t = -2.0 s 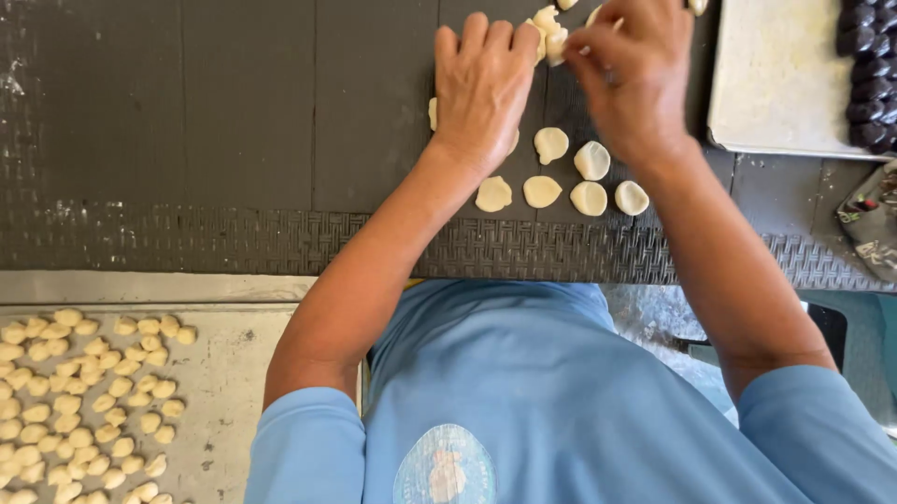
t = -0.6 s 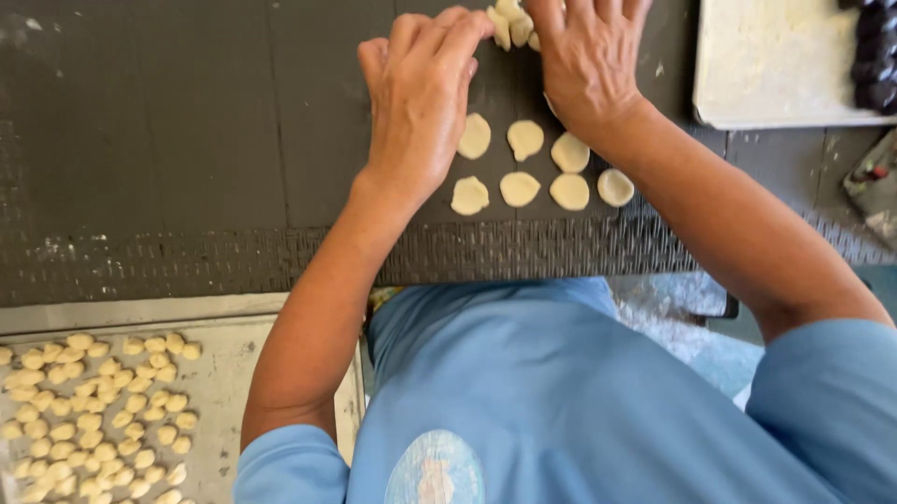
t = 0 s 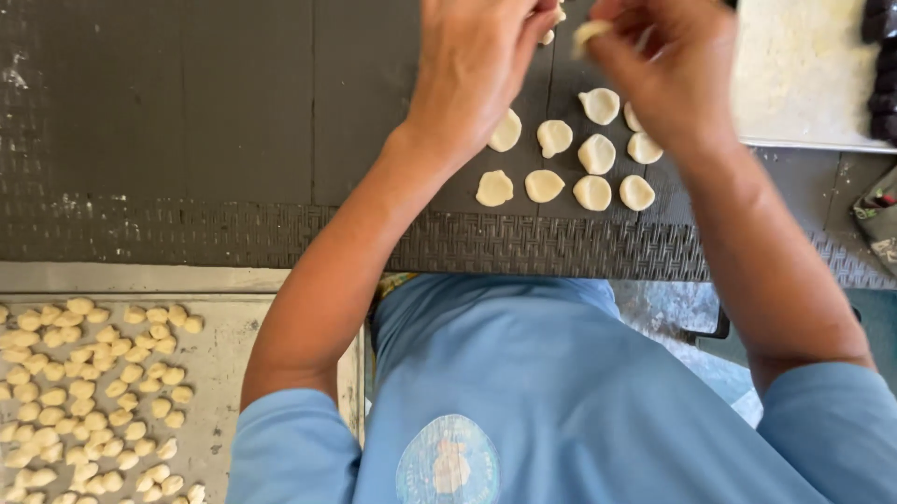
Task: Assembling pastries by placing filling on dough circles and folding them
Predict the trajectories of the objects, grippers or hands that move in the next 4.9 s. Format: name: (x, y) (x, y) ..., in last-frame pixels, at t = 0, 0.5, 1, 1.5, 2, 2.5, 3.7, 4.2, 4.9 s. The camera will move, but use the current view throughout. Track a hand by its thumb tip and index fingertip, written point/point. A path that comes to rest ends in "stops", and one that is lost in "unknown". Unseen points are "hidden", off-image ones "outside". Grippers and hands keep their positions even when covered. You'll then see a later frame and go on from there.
pale dough piece: hidden hidden hidden hidden (378, 120) (388, 168) hidden (378, 173) (378, 173)
pale dough piece: hidden hidden hidden outside (484, 90) (450, 169) stops
pale dough piece: hidden hidden hidden hidden (430, 110) (430, 110) (430, 103) (386, 113) (403, 114)
pale dough piece: hidden hidden hidden hidden (616, 47) (616, 47) (645, 23) (471, 106) hidden
pale dough piece: (555, 17) (517, 86) stops
pale dough piece: (589, 34) (559, 85) stops
left hand: (553, 14)/(544, 18) (479, 96)/(510, 45) (453, 21)/(471, 25) (543, 22)/(536, 16) (365, 119)/(372, 110) (371, 170)/(370, 164) (430, 110)/(429, 101) (368, 112)/(378, 106) (319, 96)/(305, 24)
right hand: (590, 34)/(596, 21) outside outside outside (489, 86)/(483, 76) (425, 89)/(411, 80) (675, 35)/(671, 13) (483, 97)/(477, 77) (378, 24)/outside

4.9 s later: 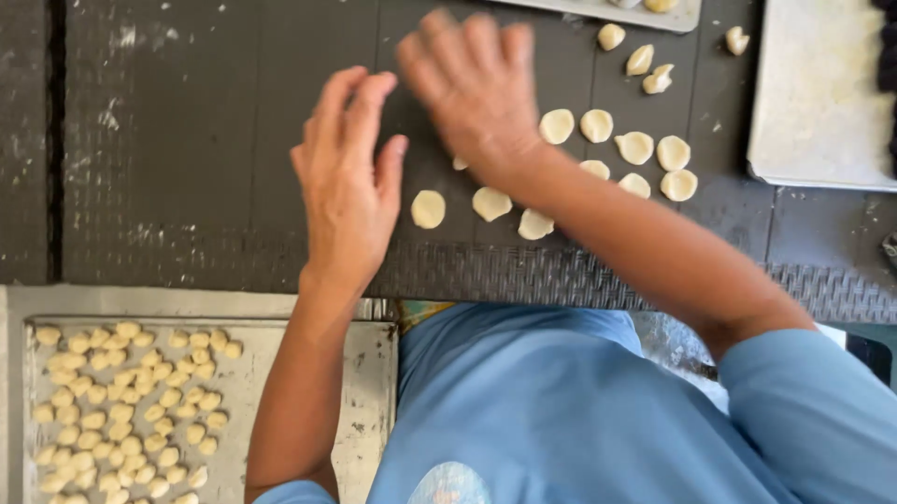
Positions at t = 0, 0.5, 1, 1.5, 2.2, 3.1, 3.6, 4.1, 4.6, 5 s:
pale dough piece: (639, 59) (573, 63) (498, 67) (482, 101) stops
pale dough piece: (657, 78) (663, 75) (589, 86) (520, 96) stops
left hand: (394, 141)/(391, 83) (621, 62)/(654, 28) (499, 67)/(497, 63) (425, 101)/(435, 51) (605, 36)/outside (597, 71)/(625, 31) (741, 77)/(796, 48) (890, 160)/outside (885, 175)/outside (883, 172)/outside
right hand: (437, 77)/(409, 38) (633, 88)/(672, 61) (523, 94)/(540, 86) (493, 7)/outside (727, 35)/(739, 18) (681, 11)/outside (763, 52)/outside outside outside outside

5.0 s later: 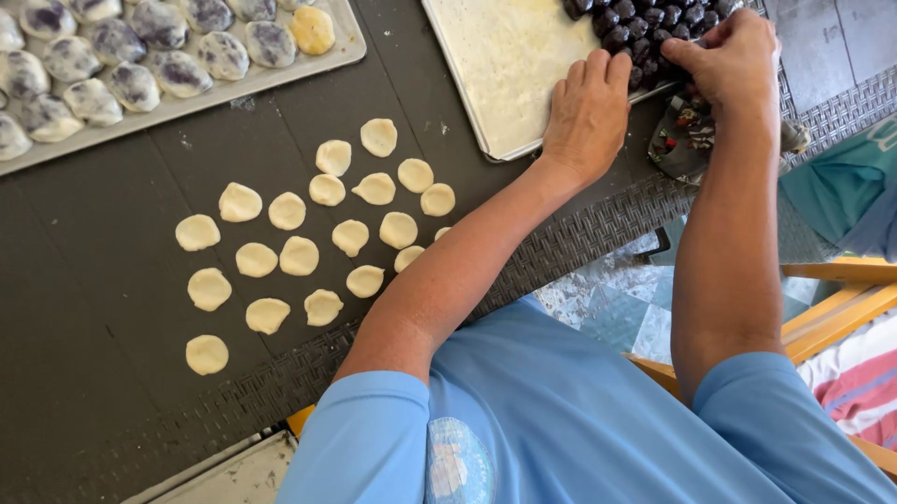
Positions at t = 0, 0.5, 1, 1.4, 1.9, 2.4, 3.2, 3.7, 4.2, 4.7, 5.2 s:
dark purple filling ball: hidden hidden hidden hidden hidden hidden hidden hidden (215, 346) (217, 358) (218, 369)
dark purple filling ball: hidden hidden hidden hidden hidden hidden hidden (323, 216) (310, 322) (331, 324) (331, 324)
left hand: (615, 94)/(625, 65) (626, 89)/(626, 75) (591, 160)/(572, 120) (276, 289)/(237, 278) (210, 239)/(178, 233) (173, 283)/(177, 279) (198, 317)/(192, 315) (289, 318)/(261, 304) (195, 366)/(187, 363) (304, 290)/(303, 271) (615, 80)/(626, 27)
right hand: (667, 43)/(709, 49) (631, 72)/(669, 61) (578, 114)/(612, 88) (226, 264)/(234, 229) (229, 224)/(218, 219) (255, 238)/(241, 225) (264, 327)/(238, 303) (311, 277)/(264, 238) (294, 360)/(307, 337) (759, 63)/(758, 34) (717, 41)/(759, 14)

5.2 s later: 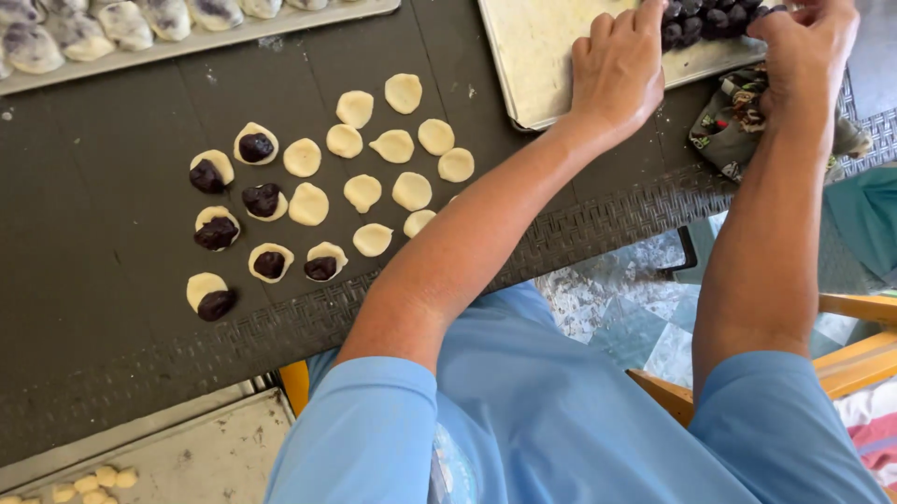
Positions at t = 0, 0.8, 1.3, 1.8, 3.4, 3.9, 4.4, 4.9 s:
dark purple filling ball: hidden hidden hidden hidden hidden (456, 109) (448, 139) (449, 141)
left hand: (645, 60)/(661, 2) (645, 39)/(668, 12) (603, 42)/(620, 37) (308, 180)/(299, 166) unknown
right hand: (758, 27)/outside (682, 54)/(671, 38) unknown

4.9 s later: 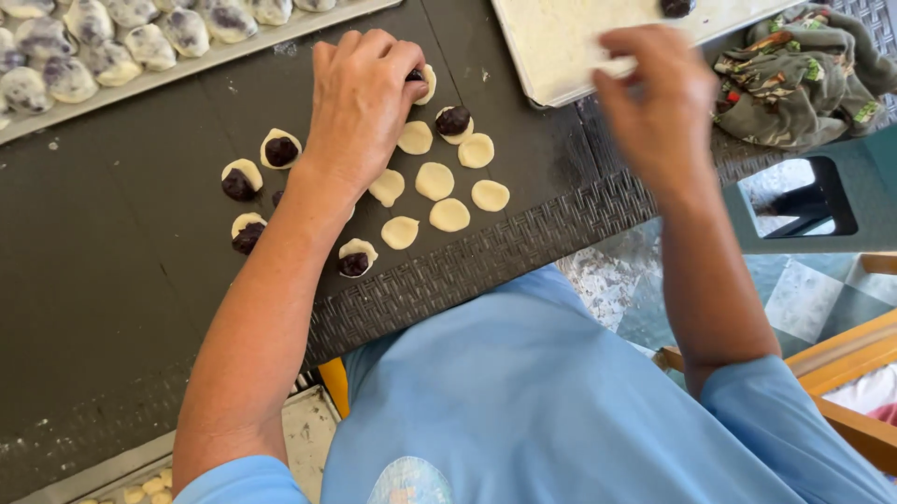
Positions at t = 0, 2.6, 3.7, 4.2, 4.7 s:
left hand: (422, 84)/(417, 76) (300, 165)/(306, 179) (217, 191)/(228, 185) (277, 152)/(290, 157) (243, 189)/(255, 195)
right hand: (596, 76)/(600, 47) (542, 72)/(557, 54) (508, 65)/(514, 40) unknown

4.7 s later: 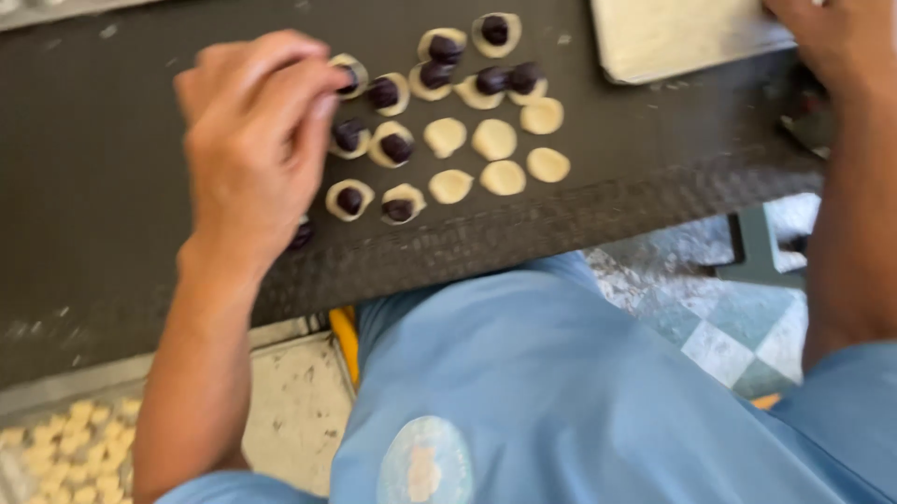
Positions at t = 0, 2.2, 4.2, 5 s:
left hand: (327, 76)/(338, 84) (332, 180)/(335, 165) (318, 250)/(326, 236) (303, 323)/(310, 309)

